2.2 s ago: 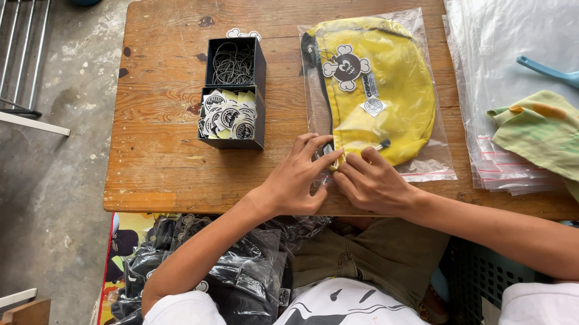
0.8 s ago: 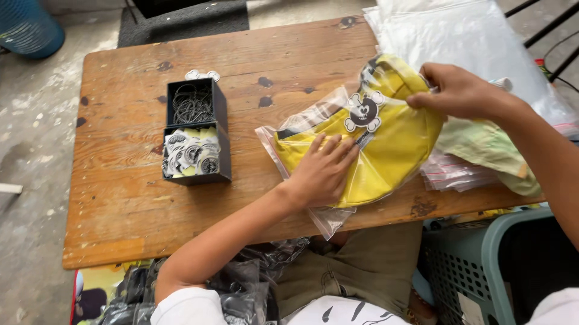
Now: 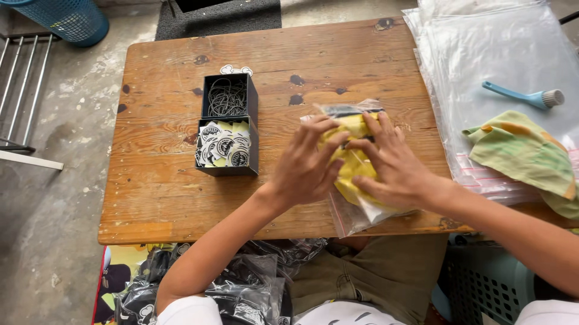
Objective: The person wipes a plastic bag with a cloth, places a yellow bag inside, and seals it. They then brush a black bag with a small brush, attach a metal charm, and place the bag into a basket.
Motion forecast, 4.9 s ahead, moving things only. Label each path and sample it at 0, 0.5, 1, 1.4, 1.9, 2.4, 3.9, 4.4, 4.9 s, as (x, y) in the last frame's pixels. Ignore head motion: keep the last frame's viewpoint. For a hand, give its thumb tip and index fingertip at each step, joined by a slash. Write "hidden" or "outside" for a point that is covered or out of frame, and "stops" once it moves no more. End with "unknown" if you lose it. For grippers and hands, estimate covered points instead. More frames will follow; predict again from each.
yellow waist bag in clear plastic sleeve: (357, 164) (362, 164) (361, 164) (363, 164) (367, 163) (368, 164) (372, 173) (382, 166) (322, 240)
left hand: (343, 159)/(350, 131) (359, 162)/(362, 119) (357, 165)/(361, 121) (359, 166)/(359, 122) (358, 181)/(346, 170) (359, 179)/(349, 169) (319, 141)/(312, 143) (328, 155)/(324, 150) (209, 275)/(183, 283)
right hand: (351, 183)/(350, 150) (341, 196)/(366, 133) (343, 199)/(360, 142) (368, 205)/(361, 191) (307, 114)/(319, 120) (306, 124)/(320, 125) (331, 142)/(355, 101) (429, 154)/(421, 148) (406, 186)/(407, 190)

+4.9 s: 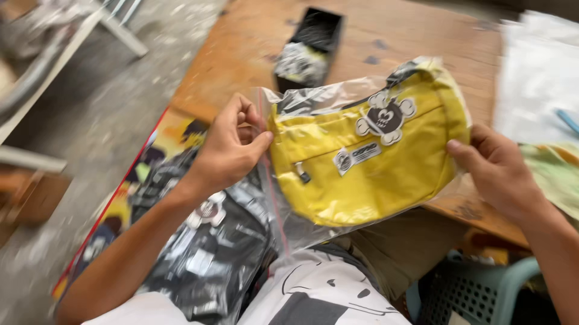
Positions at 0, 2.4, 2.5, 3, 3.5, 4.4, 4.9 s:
black waist bag with brown patch: hidden outside outside outside outside outside (423, 130)
left hand: (269, 133)/(253, 125) outside outside (475, 307)/(494, 299) outside/(506, 311) (577, 215)/outside (418, 120)/(390, 83)
right hand: (452, 145)/(451, 151) outside outside outside outside outside (439, 153)/(453, 177)

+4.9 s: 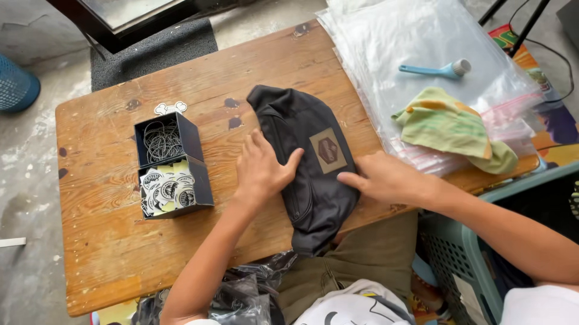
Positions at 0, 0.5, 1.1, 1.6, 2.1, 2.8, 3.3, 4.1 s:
small light blue brush: (438, 70) (424, 72) (380, 52) (305, 151) (310, 170) (325, 217) (321, 191) (309, 207)
left hand: (302, 150)/(258, 132) (300, 155)/(282, 159) (281, 153)/(276, 161) (276, 156)/(276, 161) (281, 157)/(278, 161) (283, 156)/(277, 158) (283, 157)/(280, 157) (277, 157)/(277, 157)
right hand: (336, 175)/(362, 181) (414, 51)/(425, 57) (377, 62)/(377, 50) (310, 158)/(301, 152) (315, 179)/(304, 169) (330, 218)/(322, 215) (330, 198)/(322, 189) (317, 215)/(311, 214)

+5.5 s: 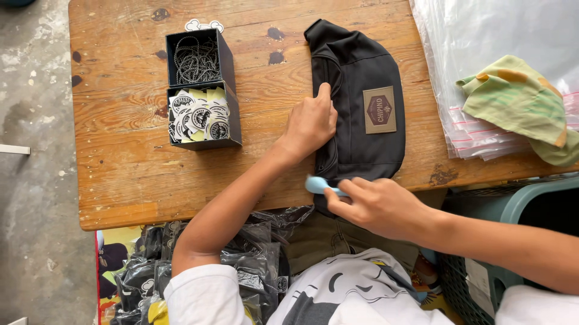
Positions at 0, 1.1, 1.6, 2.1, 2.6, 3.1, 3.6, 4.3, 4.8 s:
small light blue brush: (326, 188) (362, 192) (371, 145) (367, 133) (390, 166) (403, 191) (387, 70) (385, 186) (343, 59)
left hand: (330, 107)/(328, 100) (330, 110)/(328, 98) (329, 108)/(328, 101) (331, 109)/(328, 103) (333, 111)/(327, 107) (335, 111)/(330, 108) (338, 111)/(336, 107) (342, 108)/(338, 104) (345, 123)/(336, 118)
right hand: (342, 197)/(337, 197) (381, 199)/(369, 197) (391, 147)/(376, 142) (378, 144)/(372, 135) (404, 181)/(392, 174) (416, 201)/(404, 197) (402, 83)/(388, 70) (403, 193)/(384, 184) (353, 61)/(343, 55)

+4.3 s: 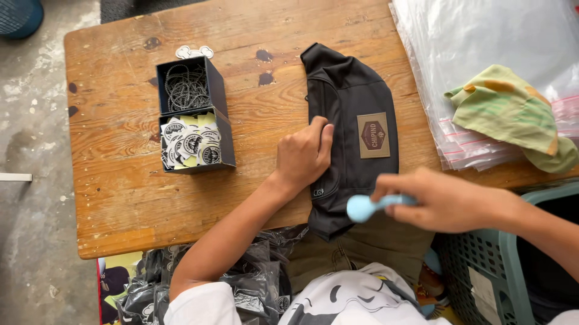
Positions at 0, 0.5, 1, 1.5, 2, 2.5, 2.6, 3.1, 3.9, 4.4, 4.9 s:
small light blue brush: (376, 205) (328, 81) (327, 88) (360, 47) (379, 66) (365, 204) (387, 161) (372, 213) (339, 187) (326, 208) (314, 181)
left hand: (330, 129)/(326, 124) (334, 143)/(325, 138) (335, 142)/(327, 138) (328, 148)/(345, 122) (331, 147)/(346, 123) (332, 145)/(345, 123) (332, 145)/(346, 124) (335, 142)/(349, 122) (320, 127)/(343, 120) (321, 129)/(338, 125) (320, 130)/(336, 127)
right hand: (394, 212)/(375, 203) (338, 83)/(327, 77) (336, 92)/(324, 91) (367, 46)/(361, 47) (390, 72)/(385, 63) (382, 216)/(368, 200) (399, 175)/(392, 163) (384, 223)/(375, 219) (350, 195)/(342, 188) (339, 208)/(331, 204) (332, 186)/(311, 176)

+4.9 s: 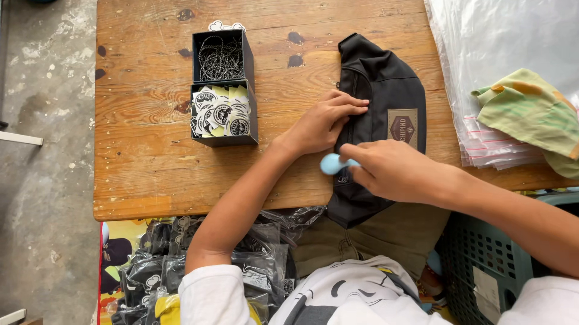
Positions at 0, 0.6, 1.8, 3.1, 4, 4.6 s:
black waist bag with brown patch: (380, 126) (380, 130) (368, 126) (370, 128) (369, 128) (366, 131)
small light blue brush: (338, 163) (400, 194) (397, 29) (407, 120) (391, 89) (402, 186)
left hand: (348, 115)/(365, 113) (347, 123)/(368, 111) (338, 104)/(338, 107) (370, 122)/(354, 118) (341, 117)/(334, 118) (352, 126)/(341, 118)
right hand: (356, 169)/(336, 159) (417, 194)/(422, 184) (397, 38)/(413, 37) (411, 132)/(411, 116) (401, 98)/(393, 87) (414, 192)/(406, 187)

